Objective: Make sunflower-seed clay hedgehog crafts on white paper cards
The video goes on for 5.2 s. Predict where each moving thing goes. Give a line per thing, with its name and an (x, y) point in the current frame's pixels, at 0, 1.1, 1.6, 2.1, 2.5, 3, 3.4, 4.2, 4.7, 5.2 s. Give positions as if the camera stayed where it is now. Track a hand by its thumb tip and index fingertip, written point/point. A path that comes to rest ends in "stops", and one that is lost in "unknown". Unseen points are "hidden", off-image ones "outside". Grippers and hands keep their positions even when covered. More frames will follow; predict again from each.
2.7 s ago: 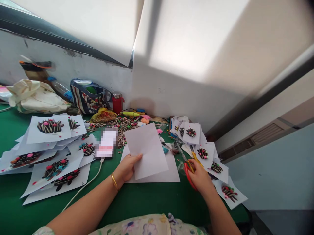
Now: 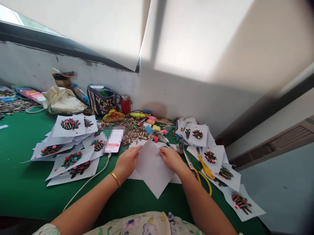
small white paper card: (152, 160) (157, 146) (153, 144) (154, 151) (153, 154) (153, 158) (153, 159) (153, 159) (153, 159) (153, 168)
white paper sheet: (157, 181) (163, 172) stops
left hand: (138, 154)/(142, 146) (143, 147)/(144, 149) (142, 149)/(136, 156) (146, 151)/(142, 144) (148, 150)/(145, 144) (147, 152)/(145, 148) (147, 151)/(145, 149) (147, 152)/(145, 150) (147, 152)/(145, 149) (148, 157)/(149, 156)
right hand: (161, 154)/(157, 152) (170, 147)/(170, 146) (167, 151)/(169, 156) (162, 151)/(168, 139) (161, 153)/(163, 143) (161, 154)/(160, 151) (160, 154)/(160, 151) (161, 154)/(160, 152) (160, 154)/(160, 152) (157, 163)/(156, 165)

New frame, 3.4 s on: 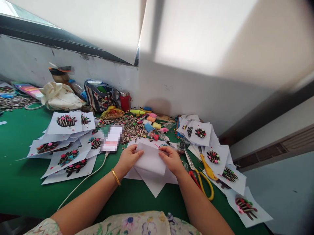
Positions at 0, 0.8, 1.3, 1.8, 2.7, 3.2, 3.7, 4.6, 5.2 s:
small white paper card: (151, 159) (151, 159) (151, 159) (151, 168) (154, 152) (151, 155) (152, 153) (147, 169) (150, 157)
left hand: (145, 151)/(143, 148) (145, 151)/(144, 148) (145, 151)/(144, 148) (146, 157)/(147, 155) (147, 149)/(147, 153) (144, 146)/(144, 151) (143, 144)/(145, 146) (148, 158)/(147, 163) (135, 148)/(137, 147)
right hand: (159, 153)/(159, 151) (159, 153)/(159, 151) (159, 153)/(159, 151) (156, 163)/(155, 165) (161, 151)/(159, 151) (158, 153)/(156, 153) (159, 152)/(157, 152) (154, 159)/(149, 156) (164, 155)/(161, 156)

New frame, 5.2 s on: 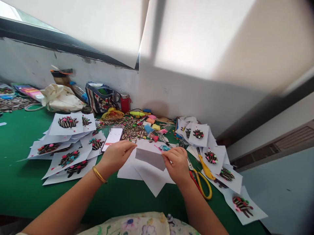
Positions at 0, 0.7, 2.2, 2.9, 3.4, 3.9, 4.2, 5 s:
scissors with red and yellow handles: (195, 172) (195, 172) (195, 172) (193, 170) (174, 174) (159, 183) (160, 183) (161, 177)
small white paper card: (150, 157) (152, 161) (160, 159) (139, 145) (135, 142) (134, 141) (134, 141) (140, 145)
left hand: (136, 149)/(138, 148) (140, 151)/(140, 153) (151, 161)/(154, 151) (137, 145)/(138, 141) (133, 142)/(136, 138) (131, 141)/(135, 138) (132, 141)/(135, 138) (137, 145)/(138, 141)
right hand: (164, 155)/(161, 156) (167, 159)/(163, 160) (173, 163)/(168, 162) (195, 177)/(196, 167) (175, 180)/(171, 173) (169, 191)/(155, 186) (168, 189)/(156, 185) (169, 177)/(154, 178)

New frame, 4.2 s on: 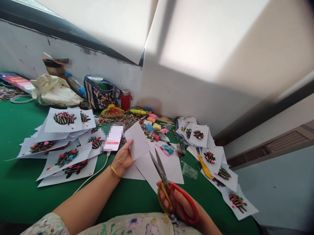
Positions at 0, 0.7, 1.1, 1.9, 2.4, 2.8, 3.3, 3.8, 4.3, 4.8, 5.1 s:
scissors with red and yellow handles: (167, 183) (168, 177) (168, 176) (168, 175) (168, 175) (168, 173) (169, 173) (170, 171) (170, 171) (182, 169) (198, 172)
small white paper card: (137, 140) (144, 145) (143, 144) (147, 149) (148, 150) (150, 154) (150, 154) (153, 158) (153, 159) (152, 159) (152, 156)
left hand: (135, 141)/(138, 137) (140, 144)/(141, 140) (140, 144)/(140, 140) (145, 148)/(145, 144) (145, 149)/(147, 146) (148, 152)/(149, 149) (148, 152)/(149, 149) (151, 155)/(151, 153) (151, 155)/(151, 153) (150, 154)/(150, 153) (149, 153)/(150, 151)
right hand: (175, 189)/(161, 186) (175, 178)/(159, 178) (176, 177)/(161, 180) (178, 177)/(160, 177) (177, 179)/(163, 178) (176, 175)/(160, 176) (178, 177)/(164, 179) (178, 174)/(166, 174) (179, 173)/(169, 177) (183, 170)/(178, 169) (198, 179)/(200, 172)

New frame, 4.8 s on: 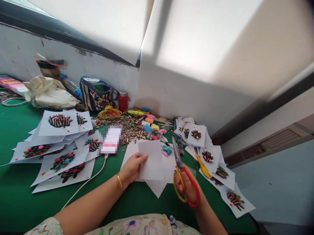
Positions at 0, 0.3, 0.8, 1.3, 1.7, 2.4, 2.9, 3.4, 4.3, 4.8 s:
scissors with red and yellow handles: (181, 170) (196, 172) stops
white paper sheet: (158, 187) (158, 187) (158, 187) (158, 187) (156, 176) (158, 168) (158, 165) stops
left hand: (149, 156)/(149, 154) (148, 154)/(148, 152) (149, 155)/(150, 152) (138, 145)/(139, 141) (150, 174)/(155, 161) (152, 173)/(153, 159) (152, 169)/(151, 155) (147, 174)/(151, 157) (147, 168)/(150, 158) (147, 170)/(150, 159)
right hand: (182, 171)/(177, 169) (197, 179)/(198, 172) (172, 168)/(172, 157) (161, 162)/(157, 161) (162, 162)/(159, 156) (167, 151)/(167, 145) (158, 163)/(157, 154) (168, 159)/(166, 155) (175, 154)/(172, 151) (172, 145)/(172, 145)

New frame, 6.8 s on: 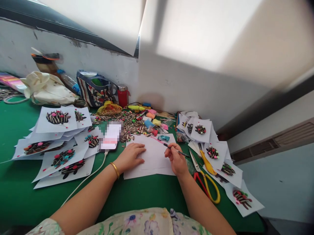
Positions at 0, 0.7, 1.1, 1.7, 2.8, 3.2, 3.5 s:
black pen: (176, 151) (161, 162) stops
right hand: (172, 147)/(169, 147) (153, 161)/(151, 162) (153, 161)/(150, 162) (152, 161)/(150, 163) (155, 159)/(152, 160) stops

